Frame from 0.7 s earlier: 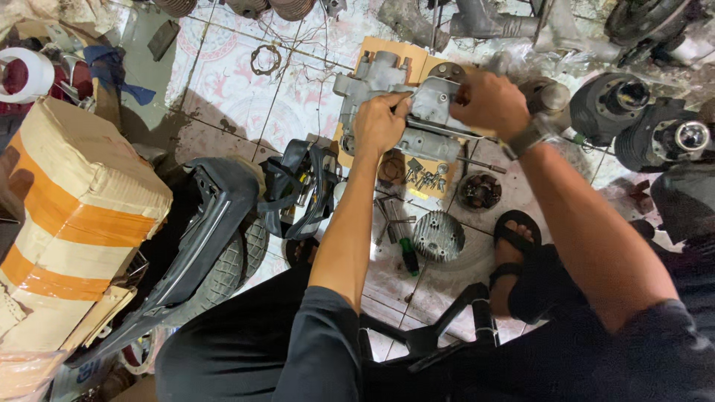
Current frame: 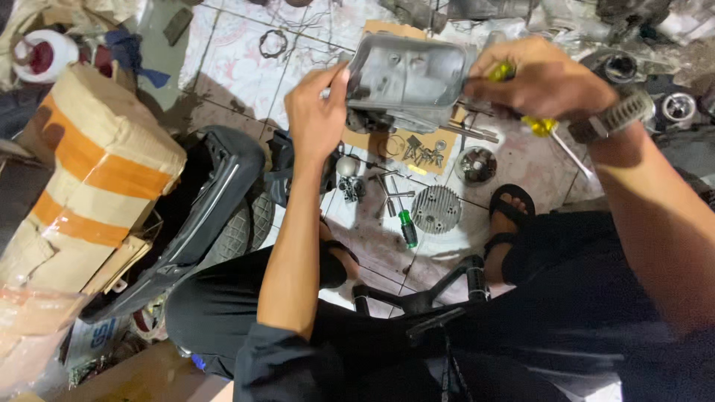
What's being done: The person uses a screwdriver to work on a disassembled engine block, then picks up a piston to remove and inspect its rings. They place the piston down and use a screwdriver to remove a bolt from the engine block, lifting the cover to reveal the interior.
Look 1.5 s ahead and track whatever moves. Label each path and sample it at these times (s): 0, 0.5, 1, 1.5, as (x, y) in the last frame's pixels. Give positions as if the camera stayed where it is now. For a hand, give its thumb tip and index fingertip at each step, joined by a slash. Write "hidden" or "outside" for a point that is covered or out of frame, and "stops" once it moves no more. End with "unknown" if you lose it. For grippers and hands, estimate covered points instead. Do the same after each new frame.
gray metal box-shaped engine cover: (408, 74) (318, 154) (307, 154) (312, 155)
yellow-handled screwdriver: (538, 123) (471, 183) hidden hidden
left hand: (343, 75)/(350, 66) (269, 180)/(272, 172) stops
right hand: (465, 92)/(471, 89) (426, 171)/(429, 163) (410, 158)/(418, 156) (403, 157)/(417, 158)

